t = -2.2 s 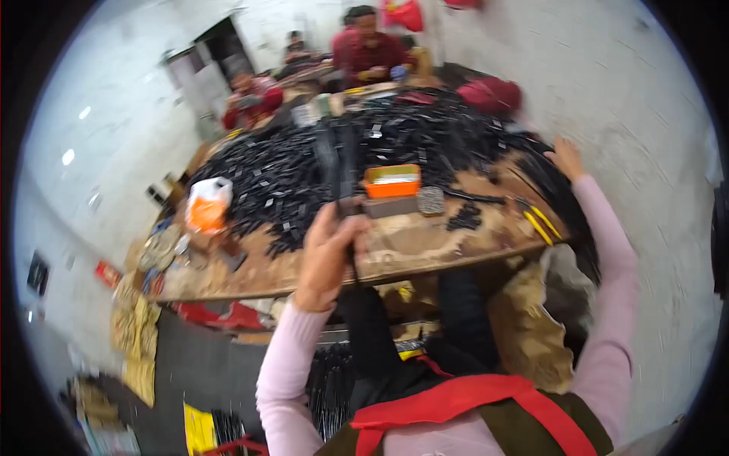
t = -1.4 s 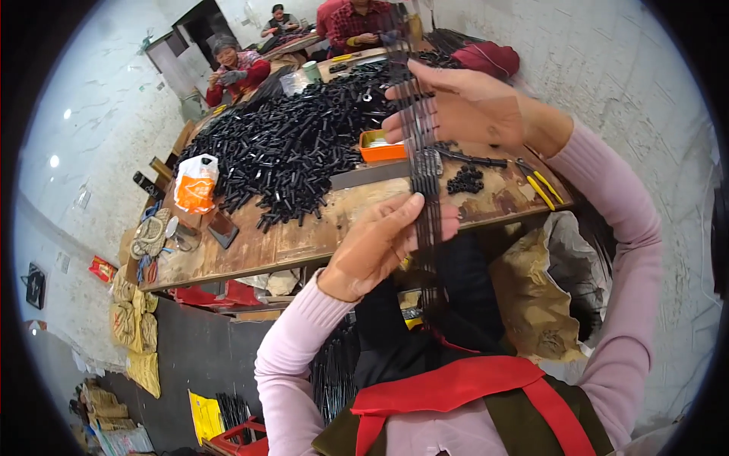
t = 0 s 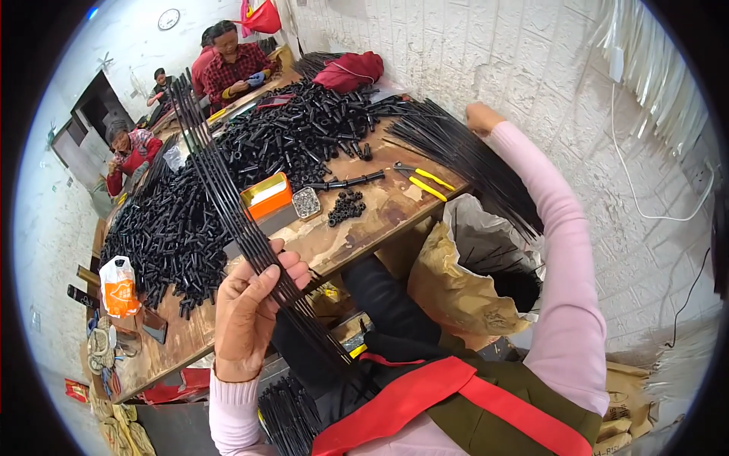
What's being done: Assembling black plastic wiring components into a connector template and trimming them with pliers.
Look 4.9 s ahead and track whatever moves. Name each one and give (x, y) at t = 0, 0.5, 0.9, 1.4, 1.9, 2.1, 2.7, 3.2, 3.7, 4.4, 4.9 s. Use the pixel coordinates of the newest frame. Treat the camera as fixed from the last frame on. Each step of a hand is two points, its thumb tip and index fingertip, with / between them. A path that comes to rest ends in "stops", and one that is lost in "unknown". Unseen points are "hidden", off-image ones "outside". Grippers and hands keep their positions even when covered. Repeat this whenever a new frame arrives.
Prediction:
bundle of thin black ribs: (253, 239) (235, 224) (214, 256) (193, 261) (220, 265) (234, 252) (287, 274) (260, 268) (250, 253) (248, 264) (252, 270)
single thin black rib: hidden hidden (231, 241) (218, 270) hidden hidden hidden hidden hidden hidden hidden
left hand: (270, 268)/(277, 245) (246, 228)/(252, 212) (212, 245)/(213, 234) (204, 264)/(209, 253) (222, 284)/(251, 266) (223, 269)/(257, 250) (271, 288)/(273, 275) (265, 287)/(266, 275) (268, 293)/(255, 259) (247, 259)/(245, 243) (247, 262)/(248, 246)
right hand: (475, 125)/(475, 126) (314, 131)/(310, 116) (238, 257)/(240, 243) (240, 266)/(240, 256) (194, 243)/(190, 252) (213, 246)/(206, 247) (295, 300)/(288, 299) (303, 280)/(297, 271) (277, 190)/(279, 188) (279, 239)/(243, 242) (284, 244)/(246, 239)

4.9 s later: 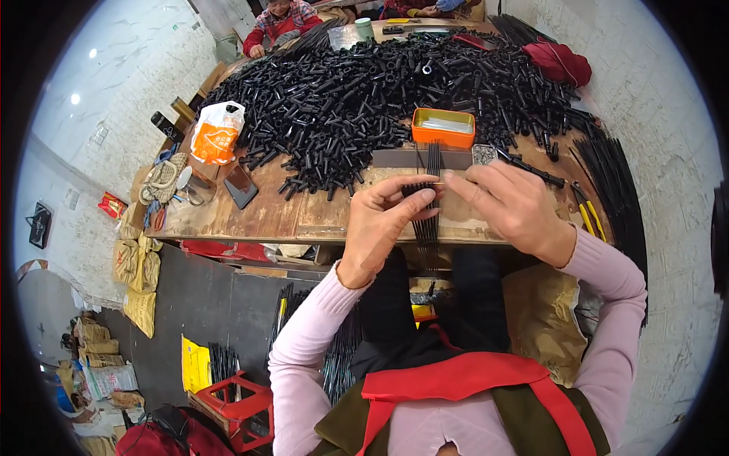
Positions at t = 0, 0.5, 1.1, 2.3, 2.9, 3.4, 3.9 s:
thin silver wire: (447, 182) (452, 186) (388, 207) (435, 266) (440, 268) (430, 261) (432, 264)
thin silver wire: hidden hidden hidden hidden hidden (437, 120) (443, 145)
left hand: (425, 192)/(432, 175) (431, 197)/(435, 179) (432, 252)/(440, 206) (441, 243)/(455, 211) (427, 233)/(454, 208) (437, 246)/(448, 207) (424, 232)/(446, 207)
right hand: (480, 201)/(451, 172) (498, 205)/(477, 175) (468, 147)/(467, 143) (451, 132)/(444, 129) (451, 128)/(444, 124) (452, 118)/(450, 120) (465, 158)/(452, 144)

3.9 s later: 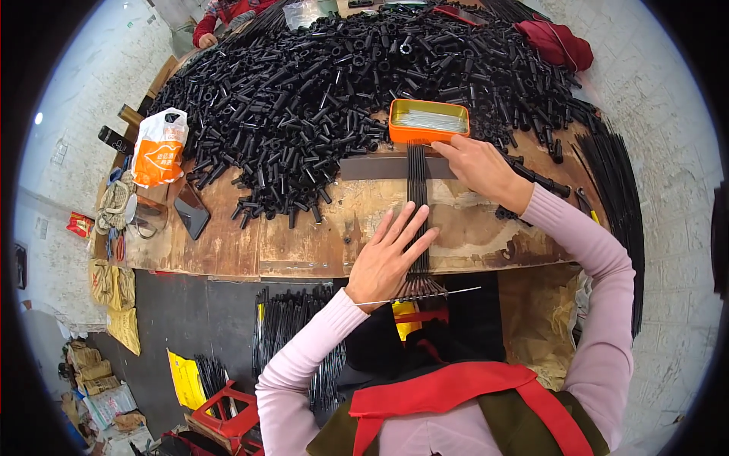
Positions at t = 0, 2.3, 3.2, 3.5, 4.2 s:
bundle of thin black ribs: (418, 228) hidden (409, 279) (410, 280) (412, 275)
thin silver wire: (419, 296) hidden (397, 413) (398, 414) (395, 396)
thin silver wire: (427, 145) (409, 156) (395, 156) (391, 156) (400, 157)
right hand: (455, 161)/(438, 143) (444, 160)/(426, 150) (439, 161)/(423, 150) (434, 159)/(419, 149) (431, 153)/(423, 135)

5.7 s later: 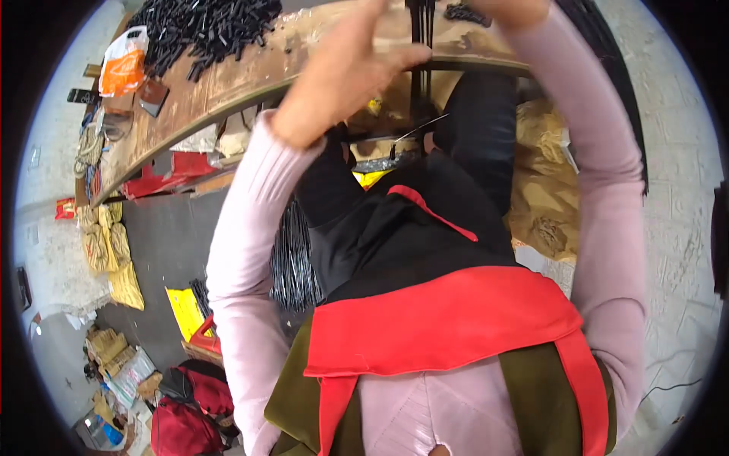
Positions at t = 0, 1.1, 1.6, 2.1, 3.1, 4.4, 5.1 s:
bundle of thin black ribs: (421, 46) (412, 81) (412, 89) (407, 80) (409, 192) (413, 216) (412, 216)
thin silver wire: (421, 127) hidden hidden hidden (362, 89) (367, 98) (367, 97)
thin silver wire: hidden hidden hidden hidden (357, 101) (371, 106) (370, 106)
black plastic runner tube: hidden hidden hidden (257, 36) (254, 62) (295, 131) (292, 132)
small black plastic connector: hidden hidden hidden hidden (279, 33) (331, 102) (328, 102)
left hand: (425, 42)/outside (285, 10)/(289, 13) outside (252, 43)/(262, 29) (308, 30)/(312, 26) (323, 108)/(335, 101) (326, 109)/(328, 97)

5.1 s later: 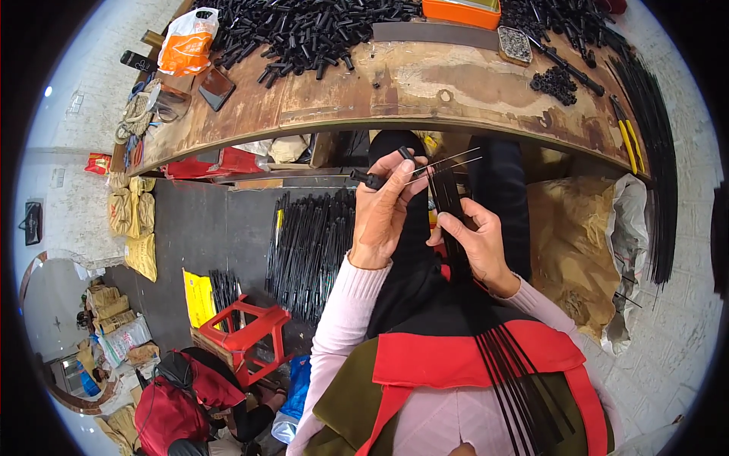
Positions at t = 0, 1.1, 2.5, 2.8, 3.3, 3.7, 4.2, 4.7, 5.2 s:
black plastic runner tube: (367, 179) (365, 179) (375, 189) (375, 193) (381, 185) (386, 185) (384, 134) (399, 133) (407, 130)
small black plastic connector: (408, 157) (412, 159) (415, 161) (413, 161) (420, 159) (421, 162) (422, 162) (415, 161) hidden
left hand: (407, 165)/(408, 151) (409, 170)/(412, 157) (412, 184)/(414, 161) (408, 184)/(414, 161) (418, 179)/(421, 161) (413, 184)/(429, 176) (426, 126)/(452, 136) (410, 146)/(413, 127) (417, 149)/(405, 131)
right hand: (442, 217)/(436, 214) (439, 216)/(435, 213) (441, 206)/(435, 198) (440, 207)/(433, 199) (443, 203)/(432, 196) (445, 204)/(429, 192) (443, 206)/(427, 187) (436, 203)/(421, 183) (439, 201)/(424, 181)

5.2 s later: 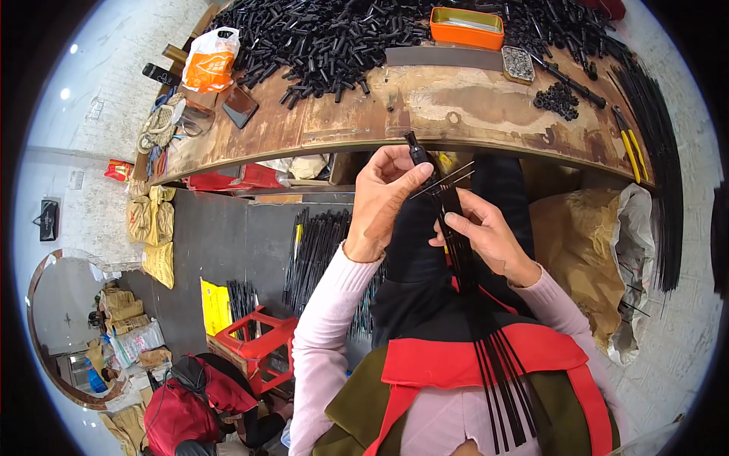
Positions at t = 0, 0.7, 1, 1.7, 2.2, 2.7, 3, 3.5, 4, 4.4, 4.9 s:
bundle of thin black ribs: (469, 291) (471, 293) (471, 293) (469, 291) (468, 283) (432, 227) (420, 210) (422, 194) (430, 210) (440, 179) (421, 183)
thin silver wire: (443, 179) (446, 174) (444, 174) (450, 171) (452, 173) (434, 168) (435, 154) (439, 145) (433, 158) (437, 150) (442, 140)
thin silver wire: (449, 185) (452, 179) (452, 179) (452, 176) (446, 175) (438, 173) (438, 159) (443, 150) stops
black plastic runner tube: (417, 152) (423, 152) (421, 152) (418, 154) (424, 153) (398, 148) (401, 132) (407, 129) (407, 139) (431, 102) (420, 115)
left hand: (426, 169)/(415, 152) (425, 168)/(423, 147) (424, 177)/(412, 145) (429, 190)/(397, 144) (427, 188)/(426, 157) (413, 185)/(410, 157) (412, 170)/(415, 145) (419, 161)/(421, 140) (420, 171)/(424, 145) (435, 150)/(432, 137) (440, 163)/(432, 155)
right hand: (447, 217)/(434, 198) (452, 211)/(437, 193) (450, 210)/(435, 193) (448, 211)/(434, 194) (450, 207)/(433, 193) (438, 203)/(433, 180) (436, 191)/(431, 179) (440, 181)/(430, 173) (445, 187)/(438, 179) (451, 166)/(448, 154) (446, 175)/(447, 162)

